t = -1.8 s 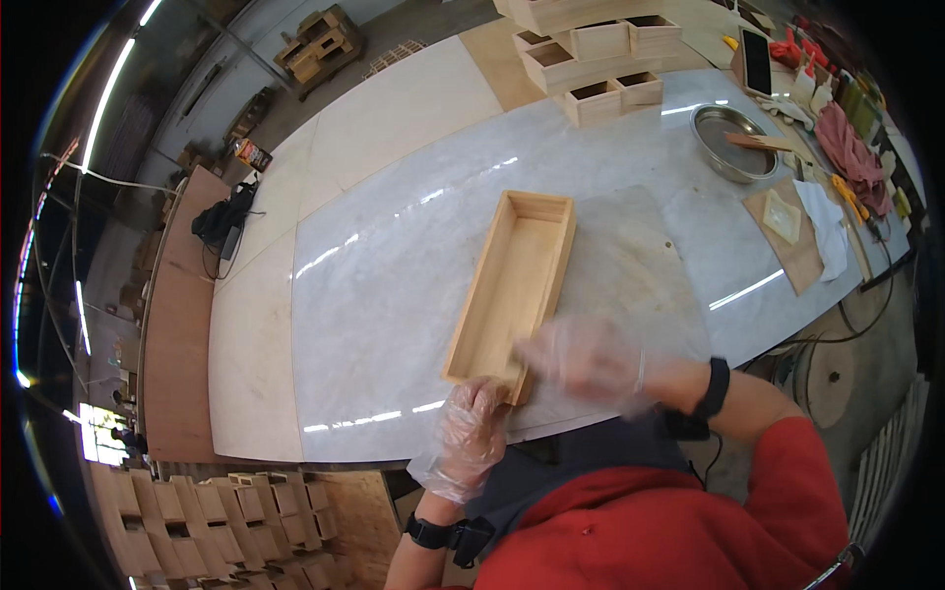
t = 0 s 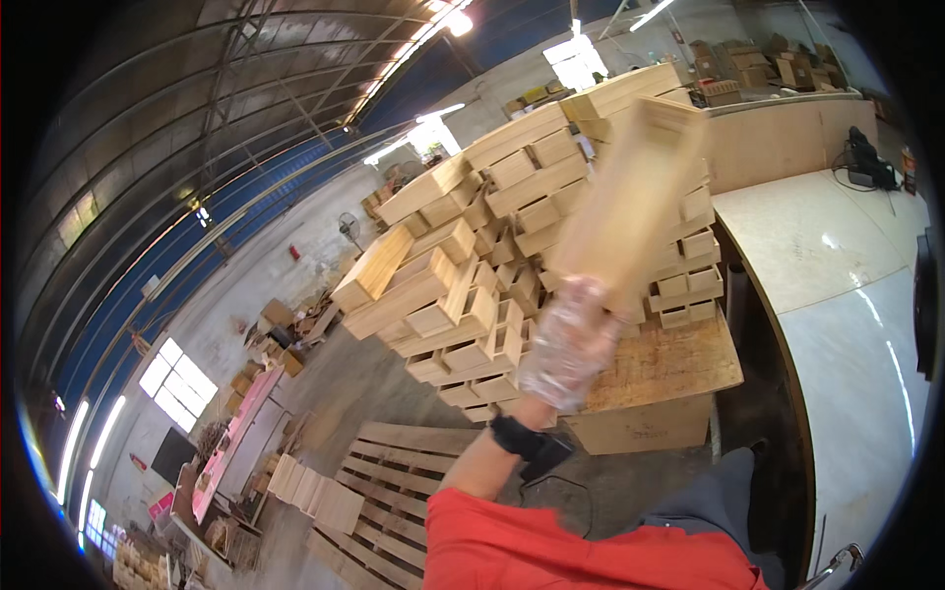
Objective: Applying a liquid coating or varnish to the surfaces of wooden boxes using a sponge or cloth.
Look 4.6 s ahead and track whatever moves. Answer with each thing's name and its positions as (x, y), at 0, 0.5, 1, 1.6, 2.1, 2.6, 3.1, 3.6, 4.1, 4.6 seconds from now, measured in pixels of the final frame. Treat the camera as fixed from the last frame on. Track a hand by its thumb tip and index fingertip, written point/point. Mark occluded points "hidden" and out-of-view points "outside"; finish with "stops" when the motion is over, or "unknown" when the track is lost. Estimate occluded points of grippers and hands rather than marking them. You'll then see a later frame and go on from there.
varnished wooden box: (629, 204) (393, 226) (426, 233) hidden hidden hidden hidden hidden hidden hidden
left hand: (631, 314)/(614, 285) (401, 255)/(380, 245) (405, 263)/(396, 252) unknown

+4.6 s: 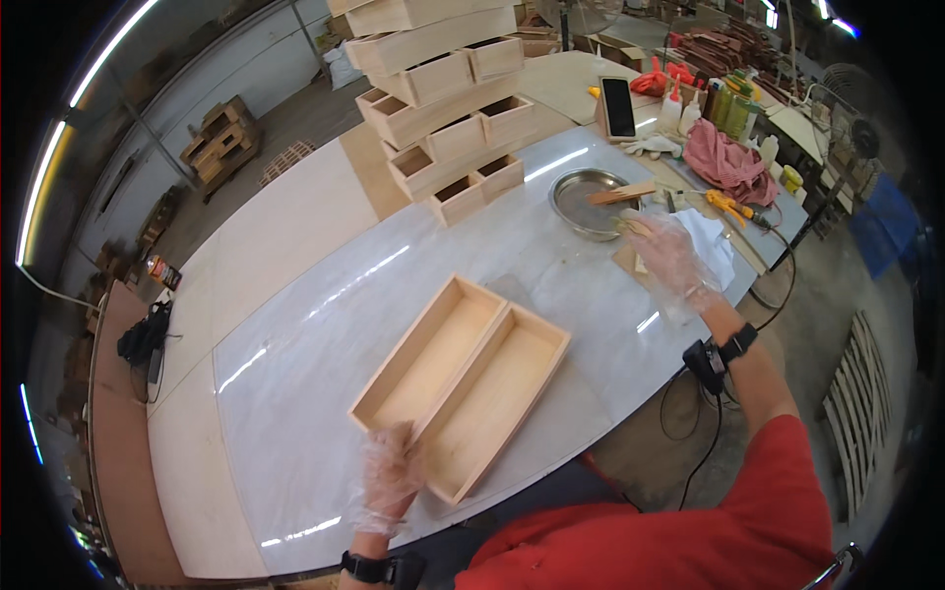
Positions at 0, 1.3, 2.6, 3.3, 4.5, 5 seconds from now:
long wooden box: (492, 401) (488, 413) (487, 432) (485, 436) (488, 420) (496, 413)
long wooden box: (428, 358) (427, 359) (433, 371) (430, 383) (434, 362) (437, 366)
small cloth-tipped applicator brush: (629, 226) (580, 245) (568, 379) (465, 301) (390, 463) (398, 462)
left hand: (420, 452)/(408, 428) (406, 448)/(398, 430) (403, 456)/(396, 439) (410, 458)/(405, 442) (435, 469)/(398, 441) (434, 465)/(397, 440)
right hand: (630, 245)/(620, 226) (593, 261)/(583, 242) (585, 381)/(566, 364) (472, 304)/(467, 298) (389, 446)/(378, 445) (417, 460)/(397, 456)

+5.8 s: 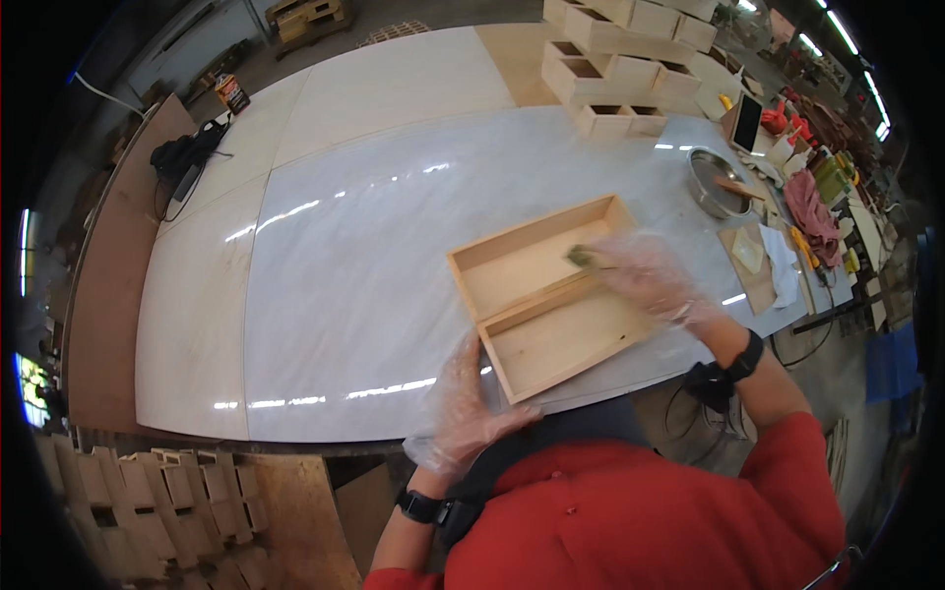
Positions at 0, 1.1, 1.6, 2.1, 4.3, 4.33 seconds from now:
long wooden box: (565, 336) (583, 318) (579, 316) stops
small cloth-tipped applicator brush: (585, 258) (601, 350) (609, 348) (673, 309) (683, 230) (678, 225)
left hand: (533, 396)/(486, 328) (535, 392)/(496, 318) (526, 391)/(486, 321) (523, 391)/(505, 343) (492, 357)/(462, 327) (492, 352)/(461, 321)
right hand: (600, 272)/(584, 249) (630, 373)/(614, 349) (636, 364)/(623, 336) (694, 325)/(682, 301) (684, 245)/(678, 231) (675, 241)/(675, 225)

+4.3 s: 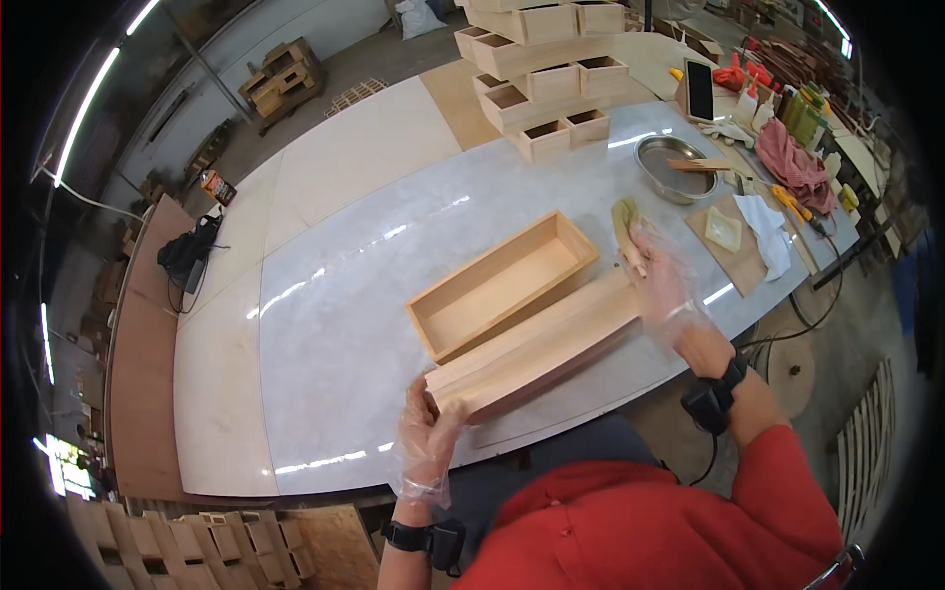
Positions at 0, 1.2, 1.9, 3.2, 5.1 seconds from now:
long wooden box: (534, 345) (531, 369) (544, 346) (556, 325) (540, 336)
small cloth-tipped applicator brush: (628, 229) hidden (629, 261) (458, 389) (623, 262)
left hand: (460, 398)/(432, 374) (483, 444)/(449, 407) (503, 428)/(467, 387) (511, 418)/(476, 375) (506, 422)/(469, 382)
right hand: (626, 246)/(626, 228) (693, 190)/(690, 191) (644, 271)/(636, 248) (498, 404)/(466, 384) (638, 287)/(625, 269)

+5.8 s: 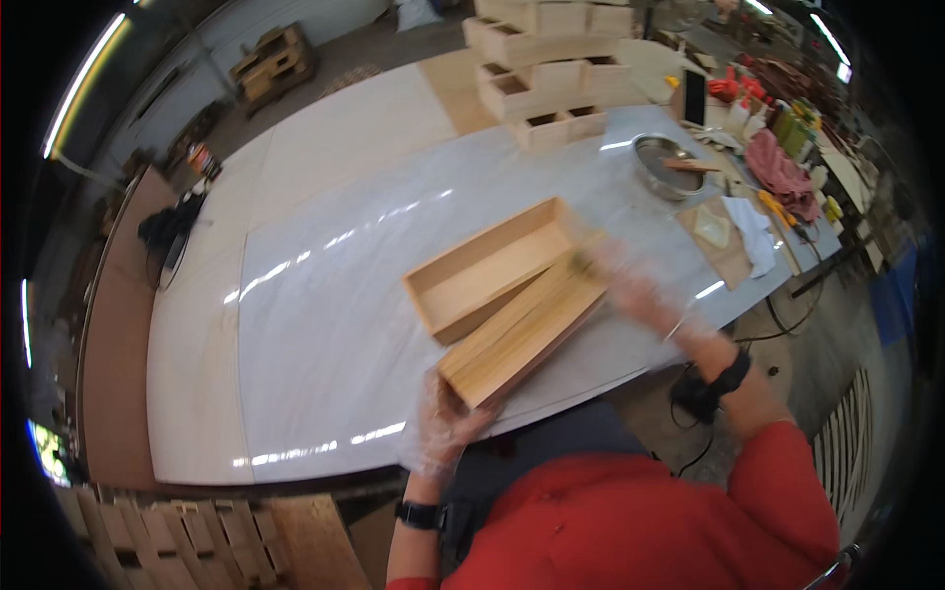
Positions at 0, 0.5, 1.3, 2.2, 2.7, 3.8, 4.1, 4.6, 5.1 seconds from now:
long wooden box: (527, 324) (543, 311) (554, 313) (510, 279) (500, 320) (511, 276) (518, 271) stops
small cloth-tipped applicator brush: (585, 263) (455, 373) (440, 359) (517, 201) (446, 298) (524, 205) (574, 203) (578, 216) (625, 190)
left hand: (499, 401)/(458, 360) (499, 402)/(463, 361) (444, 390)/(399, 324) (535, 310)/(479, 246) (549, 327)/(500, 268) (530, 314)/(475, 249) (538, 316)/(479, 245) stops
right hand: (594, 282)/(577, 263) (480, 385)/(452, 368) (492, 380)/(456, 357) (548, 241)/(514, 216) (492, 291)/(458, 275) (568, 227)/(539, 200) (601, 251)/(560, 216) (608, 261)/(581, 224) (651, 213)/(629, 181)

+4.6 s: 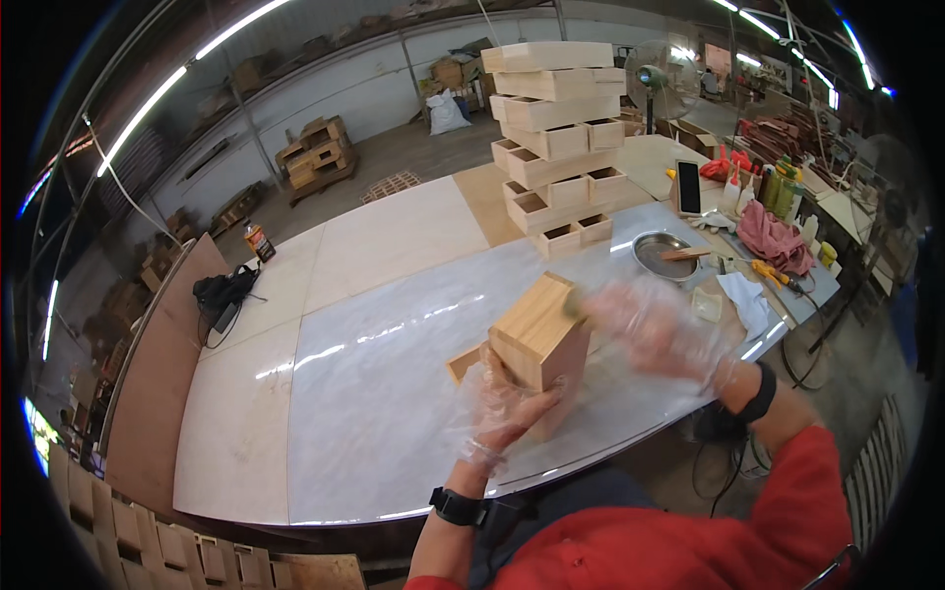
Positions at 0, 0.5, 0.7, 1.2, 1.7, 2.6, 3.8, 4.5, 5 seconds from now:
long wooden box: (540, 351) (543, 350) (538, 351) (536, 352) (535, 351) (565, 395) (538, 413) stops
small cloth-tipped applicator brush: (577, 305) (616, 283) (568, 296) (572, 299) (625, 372) (611, 338) (502, 425) (570, 384) (600, 353)
left hand: (557, 385)/(513, 335) (558, 384)/(512, 333) (562, 390)/(517, 335) (557, 393)/(510, 333) (554, 394)/(507, 339) (574, 416)/(545, 382) (519, 484)/(478, 459) stops
right hand: (600, 335)/(579, 311) (636, 298)/(618, 276) (590, 292)/(566, 277) (592, 296)/(573, 282) (646, 379)/(628, 366) (628, 344)/(618, 326) (545, 414)/(527, 402) (599, 379)/(580, 366) (613, 355)/(601, 346)

